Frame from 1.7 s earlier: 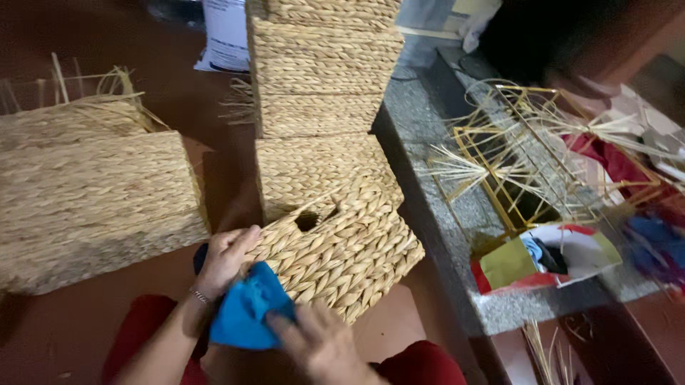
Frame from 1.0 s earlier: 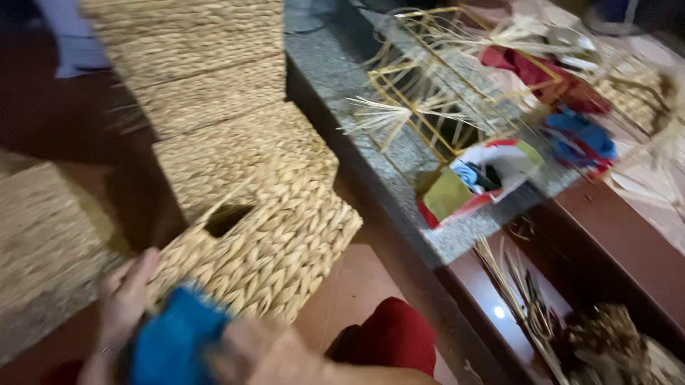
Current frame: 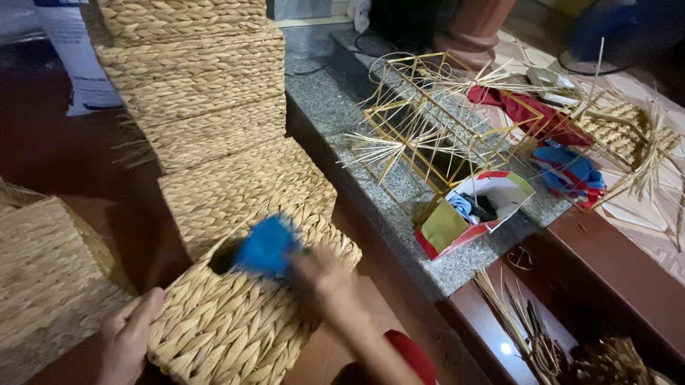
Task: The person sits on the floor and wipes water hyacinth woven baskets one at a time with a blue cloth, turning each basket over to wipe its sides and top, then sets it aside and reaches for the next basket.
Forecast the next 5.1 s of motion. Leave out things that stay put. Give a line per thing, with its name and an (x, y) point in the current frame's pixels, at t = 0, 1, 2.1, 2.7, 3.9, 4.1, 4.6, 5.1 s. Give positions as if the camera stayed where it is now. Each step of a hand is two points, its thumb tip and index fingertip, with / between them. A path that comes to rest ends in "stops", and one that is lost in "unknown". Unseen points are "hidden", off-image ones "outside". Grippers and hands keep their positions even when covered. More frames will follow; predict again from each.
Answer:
woven water hyacinth basket: (244, 305) (253, 288) (270, 264) (265, 275) (262, 262) (255, 269) (254, 278) (291, 320)
blue cloth: (267, 248) (308, 206) (200, 329) (184, 361) (318, 265) (348, 291) (359, 326) (389, 281)
left hand: (154, 298)/(166, 295) (172, 280)/(187, 281) (165, 278)/(180, 282) (163, 269)/(176, 282) (156, 312)/(160, 300) (141, 302)/(148, 289) (144, 292)/(149, 298) (206, 347)/(223, 346)
right hand: (318, 266)/(305, 245) (324, 247)/(314, 223) (257, 328)/(233, 318) (241, 370)/(221, 354) (321, 294)/(328, 273) (340, 304)/(349, 297) (360, 304)/(355, 309) (382, 300)/(389, 288)

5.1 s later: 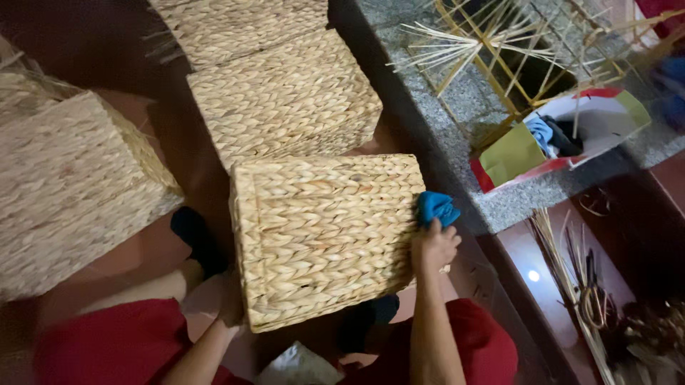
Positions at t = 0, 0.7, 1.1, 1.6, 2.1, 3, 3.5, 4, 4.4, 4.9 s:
woven water hyacinth basket: (326, 237) (329, 248) (338, 245) (329, 246) (329, 248) (329, 248) (335, 245) (309, 241) stops
blue cloth: (436, 210) (401, 194) (250, 230) (407, 202) (330, 275) (389, 209) (248, 235) (385, 177) (253, 260) (368, 194)
left hand: (245, 253)/(262, 252) (231, 238)/(242, 241) (237, 245)/(230, 243) (235, 240)/(234, 241) (239, 244)/(238, 241) (236, 242)/(237, 241) (236, 242)/(238, 243) (248, 267)/(265, 248) (312, 305)/(336, 287) (200, 182)/(202, 147)
right hand: (425, 229)/(435, 218) (402, 218)/(400, 198) (271, 248)/(258, 233) (400, 226)/(403, 203) (356, 300)/(343, 279) (398, 229)/(396, 212) (279, 248)/(262, 233) (374, 196)/(382, 186) (282, 271)/(274, 259) (364, 219)/(365, 200)

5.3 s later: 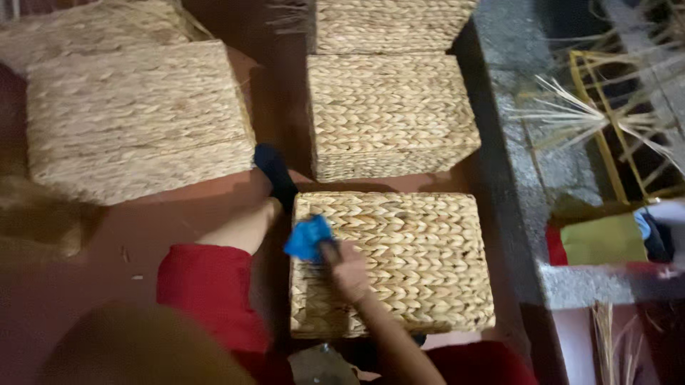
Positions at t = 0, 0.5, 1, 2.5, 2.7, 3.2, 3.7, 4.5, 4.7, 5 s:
woven water hyacinth basket: (391, 263) (387, 266) (388, 266) (394, 249) (389, 253) (385, 266) (380, 267) (380, 276) stops
blue cloth: (309, 238) (489, 229) (320, 276) (325, 274) (384, 251) (333, 270) (492, 244) (445, 215) (500, 241) (505, 249)
left hand: (371, 192)/(381, 157) (319, 217)/(304, 196) (295, 222)/(303, 227) (291, 226)/(303, 230) (292, 226)/(305, 231) (291, 244)/(301, 243) (285, 248)/(297, 249) (281, 235)/(288, 239) (286, 212)/(294, 218) (292, 218)/(294, 212)
right hand: (338, 260)/(325, 240) (468, 239)/(483, 232) (349, 307)/(338, 281) (349, 305)/(334, 280) (405, 272)/(397, 250) (352, 304)/(346, 282) (481, 265)/(492, 252) (451, 240)/(456, 220) (495, 239)/(500, 237) (511, 245)/(506, 244)

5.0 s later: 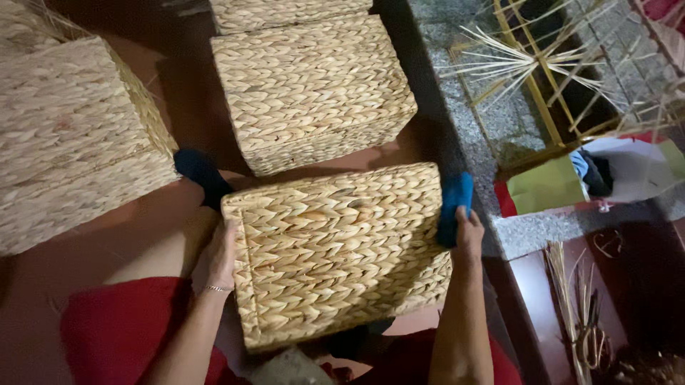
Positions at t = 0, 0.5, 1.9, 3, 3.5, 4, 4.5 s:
woven water hyacinth basket: (340, 255) (355, 215) (356, 217) (355, 215) (357, 212) (347, 215) (356, 215)
blue cloth: (455, 205) (487, 238) (259, 243) (389, 182) (268, 242) (477, 187) (250, 239)
left hand: (228, 220)/(234, 213) (243, 252)/(241, 233) (259, 260)/(248, 235) (251, 258)/(253, 236) (245, 253)/(245, 231) (248, 254)/(250, 233) (248, 257)/(250, 236)
right hand: (459, 201)/(455, 200) (491, 229)/(493, 225) (299, 263)/(290, 250) (412, 219)/(403, 197) (316, 279)/(298, 249) (459, 209)/(467, 194) (290, 253)/(278, 239)

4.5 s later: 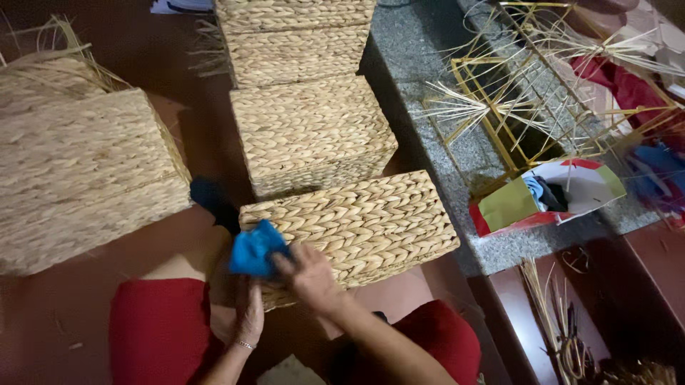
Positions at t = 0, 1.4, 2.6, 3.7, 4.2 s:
woven water hyacinth basket: (349, 235) (339, 241) (342, 239) (332, 240) (349, 232)
blue cloth: (258, 250) (308, 247) (348, 205) (433, 195) (309, 229)
right hand: (292, 264)/(281, 251) (336, 286)/(327, 261) (370, 223)/(364, 211) (428, 218)/(429, 206) (343, 254)/(330, 237)

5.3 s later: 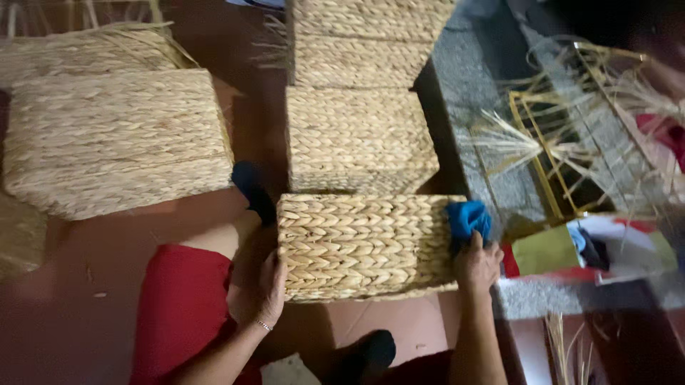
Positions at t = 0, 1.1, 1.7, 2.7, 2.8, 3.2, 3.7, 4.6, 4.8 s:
woven water hyacinth basket: (372, 246) (378, 246) (368, 250) (399, 240) (396, 243) (362, 249) (324, 264) (344, 261) (375, 260)
blue cloth: (469, 224) (335, 245) (503, 266) (498, 250) (449, 242) (301, 268) (382, 214) (442, 206) (493, 200)
left hand: (271, 261)/(282, 246) (277, 258)/(283, 247) (265, 256)/(271, 248) (278, 261)/(279, 256) (274, 258)/(284, 258) (221, 220)/(257, 217) (258, 195)/(264, 199) (278, 189)/(284, 196) (311, 188)/(316, 196)
right hand: (463, 243)/(472, 229) (360, 288)/(348, 261) (500, 272)/(510, 270) (498, 287)/(504, 275) (451, 287)/(464, 267) (317, 317)/(319, 283) (414, 256)/(403, 230) (447, 244)/(453, 219) (493, 229)/(503, 212)

